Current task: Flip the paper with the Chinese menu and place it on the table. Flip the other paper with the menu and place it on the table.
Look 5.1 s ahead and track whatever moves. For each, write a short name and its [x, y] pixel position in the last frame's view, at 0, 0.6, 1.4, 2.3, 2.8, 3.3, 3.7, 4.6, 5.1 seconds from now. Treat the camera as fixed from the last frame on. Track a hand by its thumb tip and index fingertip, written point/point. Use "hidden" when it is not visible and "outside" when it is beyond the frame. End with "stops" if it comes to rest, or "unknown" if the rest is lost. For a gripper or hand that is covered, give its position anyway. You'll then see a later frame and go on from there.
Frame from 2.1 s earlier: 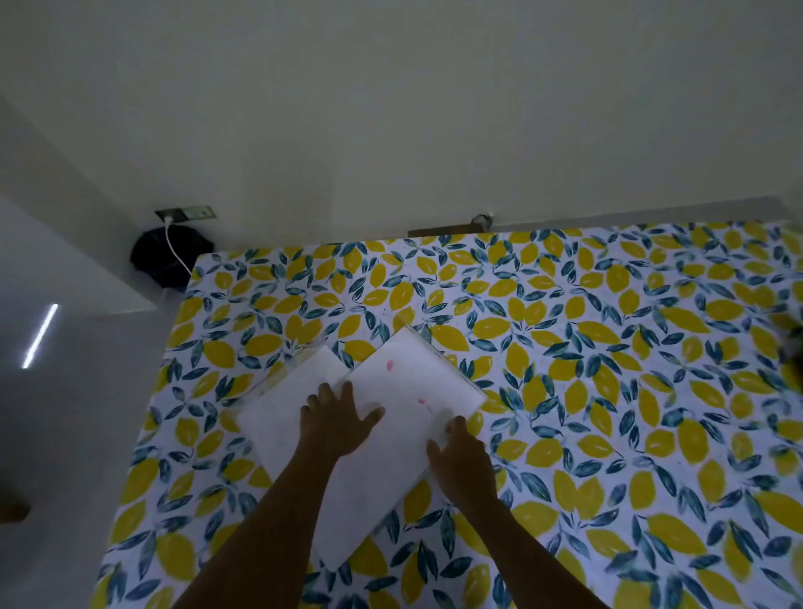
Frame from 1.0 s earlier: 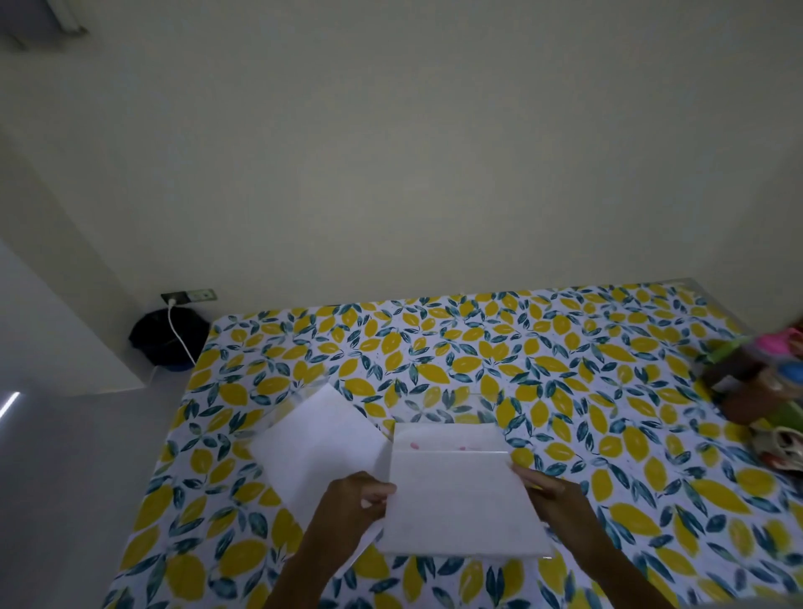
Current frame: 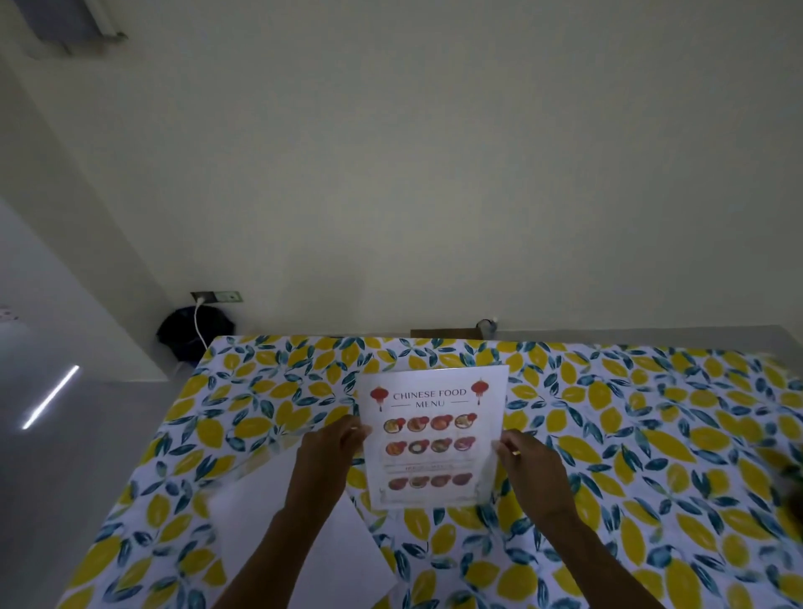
Thai food menu in clear stand: [301, 534] [301, 534] [292, 551] [252, 598] [254, 489] [270, 454] [274, 449] [277, 449] [273, 459]
left hand: [365, 426]/[361, 441] [363, 435]/[364, 438] [247, 582]/[233, 571] outside/[151, 608] [165, 497]/[142, 525] [190, 449]/[190, 452] [194, 441]/[195, 440] [195, 446]/[177, 463] [197, 492]/[179, 478]
right hand: [495, 442]/[500, 455] [495, 459]/[506, 468] [345, 558]/[369, 542] outside/[323, 594] [314, 485]/[321, 498] [324, 448]/[325, 461] [325, 444]/[324, 456] [321, 443]/[331, 456] [348, 506]/[362, 494]

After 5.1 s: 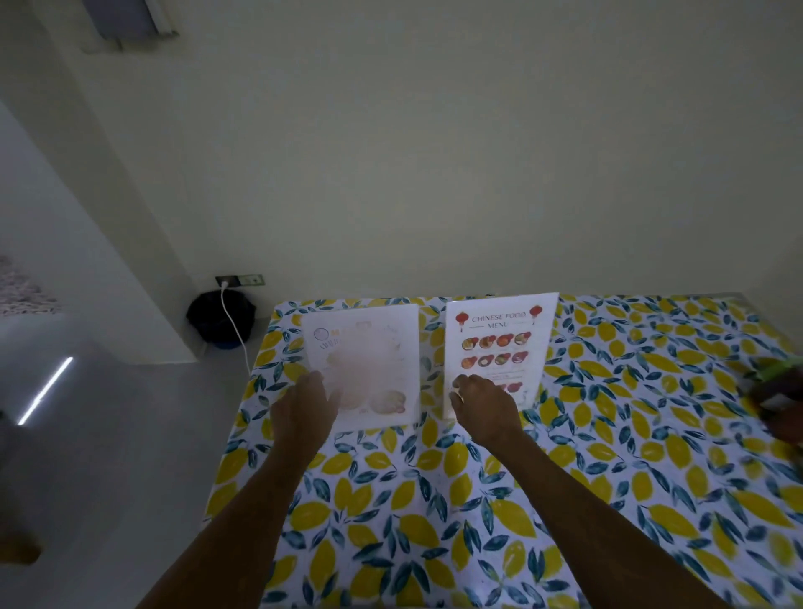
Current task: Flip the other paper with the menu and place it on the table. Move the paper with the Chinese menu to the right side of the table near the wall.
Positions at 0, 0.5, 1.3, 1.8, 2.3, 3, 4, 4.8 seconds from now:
Chinese food menu in clear stand: [496, 355] [496, 355] [511, 340] [642, 279] [703, 264] [673, 285] stops
left hand: [340, 386]/[319, 381] [460, 401]/[433, 394] [486, 340]/[471, 341] [643, 281]/[624, 281] [721, 257]/[703, 255] [701, 269]/[686, 267] [721, 279]/[681, 262] [507, 421]/[451, 407]
right hand: [454, 389]/[458, 385] [548, 402]/[552, 396] [565, 345]/[574, 352] [723, 279]/[729, 283] [788, 264]/[795, 271] [766, 276]/[771, 282] [774, 277]/[783, 266] [512, 406]/[514, 369]

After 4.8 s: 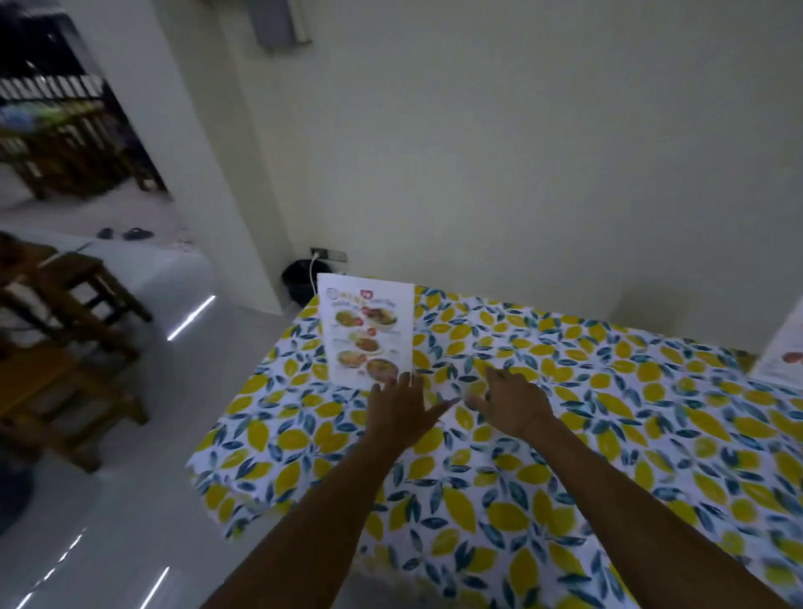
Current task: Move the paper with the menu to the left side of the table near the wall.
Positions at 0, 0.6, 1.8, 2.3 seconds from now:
Thai food menu in clear stand: [366, 335] [366, 335] [361, 245] [369, 256]
left hand: [450, 402]/[414, 380] [342, 389]/[314, 377] [324, 244]/[319, 242] [333, 251]/[328, 251]
right hand: [468, 395]/[490, 366] [397, 376]/[419, 359] [390, 246]/[394, 257] [389, 254]/[396, 264]

